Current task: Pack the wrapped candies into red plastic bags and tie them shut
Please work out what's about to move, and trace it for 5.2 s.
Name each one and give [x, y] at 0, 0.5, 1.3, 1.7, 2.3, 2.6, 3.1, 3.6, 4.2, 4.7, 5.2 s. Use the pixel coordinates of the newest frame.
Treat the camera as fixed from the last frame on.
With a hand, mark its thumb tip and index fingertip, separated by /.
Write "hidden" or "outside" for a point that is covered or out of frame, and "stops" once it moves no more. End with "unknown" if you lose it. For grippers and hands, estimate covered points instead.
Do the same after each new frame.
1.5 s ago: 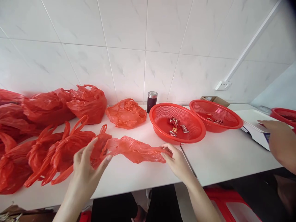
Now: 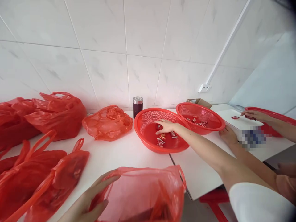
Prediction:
red plastic bag: [143, 194] [143, 182] [140, 181] [138, 179] [137, 178] [137, 180] [138, 182] [126, 186] [111, 216] [117, 219] outside
handful of wrapped candies: [161, 137] [158, 138] [136, 166] [138, 175] [138, 175] [138, 175] [138, 175] [134, 176] hidden hidden hidden
red and white wrapped candy: [173, 134] [173, 134] [173, 134] [173, 134] [170, 133] [165, 135] [153, 137] hidden hidden hidden hidden
small wrapped candy: hidden hidden [150, 133] [150, 133] [150, 133] [149, 132] [132, 132] hidden hidden hidden hidden
left hand: [107, 197]/[115, 174] [115, 177]/[118, 159] [119, 171]/[118, 153] [114, 180]/[117, 157] [107, 196]/[101, 173] [106, 196]/[99, 176] [105, 199]/[105, 197] [72, 204]/[75, 201] [10, 211]/[16, 179] [39, 189]/[58, 177] [91, 162]/[108, 133]
right hand: [157, 134]/[155, 121] [161, 150]/[155, 136] [134, 178]/[138, 163] [141, 166]/[132, 161] [169, 139]/[168, 135] [154, 141]/[151, 128] [143, 134]/[142, 131] [152, 168]/[156, 161] [164, 145]/[179, 148] [172, 134]/[178, 134] [118, 144]/[117, 145]

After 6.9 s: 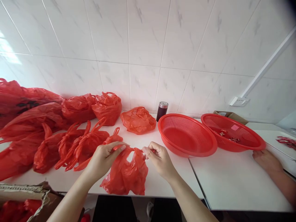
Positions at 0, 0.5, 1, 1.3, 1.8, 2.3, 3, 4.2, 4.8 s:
red plastic bag: [127, 175] [134, 170] [138, 167] [140, 161] [140, 165] [130, 172] [65, 155] outside outside
right hand: [144, 149]/[151, 158] [157, 150]/[158, 153] [154, 160]/[148, 158] [158, 158]/[153, 156] [152, 157]/[153, 160] [157, 151]/[157, 150] [142, 150]/[142, 148] [102, 178]/[107, 176] [101, 178]/[106, 177]

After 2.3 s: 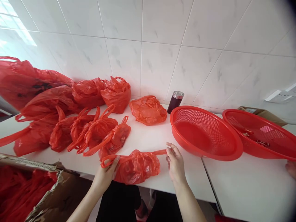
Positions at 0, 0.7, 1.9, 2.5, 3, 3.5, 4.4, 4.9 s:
red plastic bag: [137, 167] [69, 157] outside outside outside outside stops
tied red bag of candies: [116, 139] [116, 139] [116, 139] [116, 139] [116, 139] [116, 139] [24, 151] [19, 190]
left hand: [118, 156]/[117, 167] [92, 123]/[91, 122] outside [75, 212]/[78, 208] unknown
right hand: [168, 147]/[167, 144] [152, 145]/[152, 142] [110, 164]/[114, 162] [109, 165]/[113, 163] [74, 195]/[71, 176] [55, 202]/[49, 188] [68, 190]/[52, 186] [69, 186]/[50, 187]

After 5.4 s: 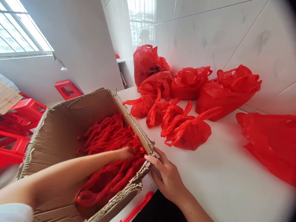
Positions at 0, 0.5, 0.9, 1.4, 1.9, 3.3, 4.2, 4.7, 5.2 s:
tied red bag of candies: [193, 134] [193, 133] [160, 99] [96, 111] [111, 116] hidden hidden hidden hidden
tied red bag of candies: [179, 124] [179, 124] [179, 124] [179, 124] [179, 124] [106, 119] hidden hidden hidden
tied red bag of candies: [172, 114] [172, 114] [172, 114] [172, 114] [172, 114] [172, 114] [172, 116] [101, 107] hidden
left hand: [143, 145]/[143, 145] [199, 127]/[188, 123] [149, 84]/[152, 91] [100, 105]/[98, 106] unknown

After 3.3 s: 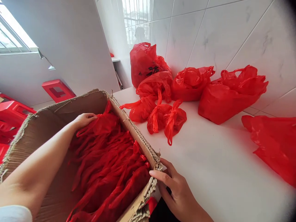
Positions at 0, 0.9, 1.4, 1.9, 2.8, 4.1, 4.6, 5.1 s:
tied red bag of candies: [175, 120] [176, 120] [95, 111] hidden hidden hidden hidden hidden
tied red bag of candies: [158, 118] [158, 118] [158, 118] [158, 118] [158, 118] [103, 110] [112, 128] [115, 126]
left hand: [99, 116]/[98, 118] [180, 113]/[175, 114] [92, 100]/[97, 107] unknown

